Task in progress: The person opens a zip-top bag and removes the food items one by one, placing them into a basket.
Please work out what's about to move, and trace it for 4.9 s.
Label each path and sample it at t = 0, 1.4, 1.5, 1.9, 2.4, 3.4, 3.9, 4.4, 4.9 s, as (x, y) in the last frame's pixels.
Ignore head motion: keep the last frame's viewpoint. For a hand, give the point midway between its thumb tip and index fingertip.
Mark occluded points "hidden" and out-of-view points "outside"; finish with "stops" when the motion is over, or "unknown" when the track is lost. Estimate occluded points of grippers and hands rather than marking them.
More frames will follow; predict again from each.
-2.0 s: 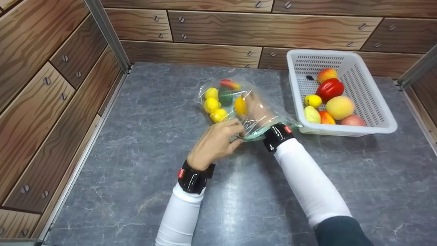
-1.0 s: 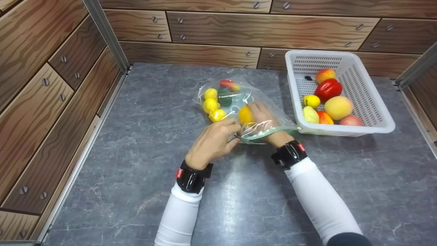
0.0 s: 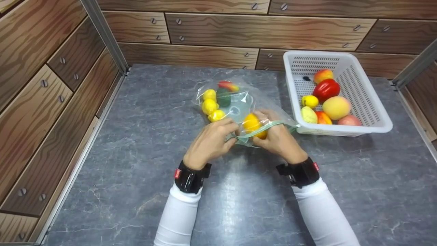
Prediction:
orange: (255, 126) (273, 137) (275, 138) (282, 140) (292, 137) (306, 114) (317, 98) (317, 91) (310, 92)
right hand: (260, 129) (278, 140) (280, 140) (286, 141) (296, 140) (311, 117) (321, 99) (319, 94) (313, 95)

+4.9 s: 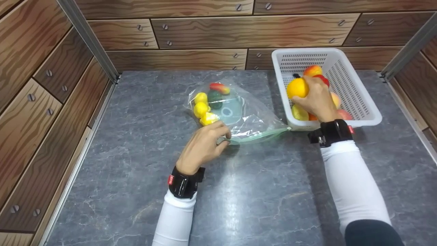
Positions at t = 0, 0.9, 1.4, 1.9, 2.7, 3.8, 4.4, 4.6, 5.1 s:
orange: (298, 90) (297, 97) stops
right hand: (302, 92) (302, 101) (303, 98) (295, 97) (274, 141) (256, 144) (237, 133) (234, 130) (226, 126)

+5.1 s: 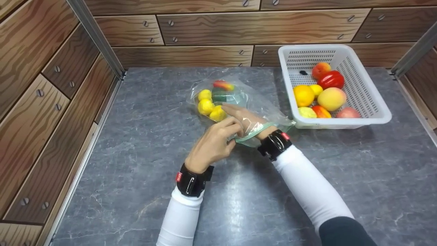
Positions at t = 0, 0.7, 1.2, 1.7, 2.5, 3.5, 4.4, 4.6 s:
yellow lemon: (217, 113) (214, 118) (218, 120) (228, 123) (244, 127) (262, 134) (282, 140) (285, 138)
right hand: (231, 123) (218, 121) (223, 123) unknown

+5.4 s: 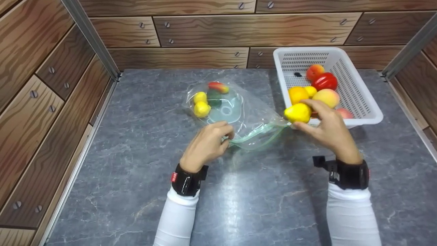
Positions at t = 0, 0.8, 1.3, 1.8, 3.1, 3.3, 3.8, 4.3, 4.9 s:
yellow lemon: (298, 113) (308, 82) (307, 83) (308, 83) (291, 78) stops
right hand: (301, 117) (310, 86) (310, 87) (313, 87) (273, 138) (269, 144) (260, 142) (257, 141) (241, 129)

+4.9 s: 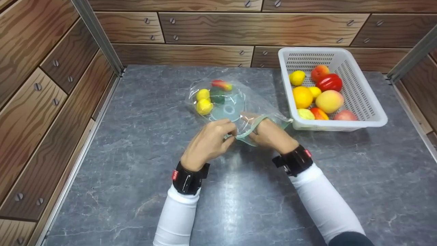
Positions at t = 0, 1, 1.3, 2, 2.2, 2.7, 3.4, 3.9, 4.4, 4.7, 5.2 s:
clear zip-top bag: (236, 111) (233, 110) (229, 110) (228, 111) (228, 110) (228, 111) (230, 114) (242, 116) stops
yellow lemon: (204, 107) (204, 107) (198, 110) (199, 113) (202, 114) (209, 119) (227, 122) (238, 124) (245, 129) (247, 132) (252, 143)
left hand: (240, 141) (239, 141) (237, 144) (236, 144) (236, 144) (236, 143) (234, 142) (232, 142) stops
right hand: (244, 128) (216, 119) (208, 121) (204, 117) (207, 117) (214, 122) (230, 131) (238, 129) (251, 129) (249, 134) (254, 147)

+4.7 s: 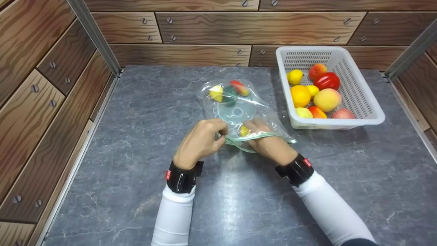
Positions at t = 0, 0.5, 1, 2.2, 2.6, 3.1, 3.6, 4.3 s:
yellow lemon: (245, 131) (251, 142) (260, 147) (320, 110) (323, 106) (322, 107) (319, 107) (315, 103)
right hand: (248, 133) (252, 146) (261, 150) (322, 114) (326, 107) (327, 108) (326, 110) (311, 113)

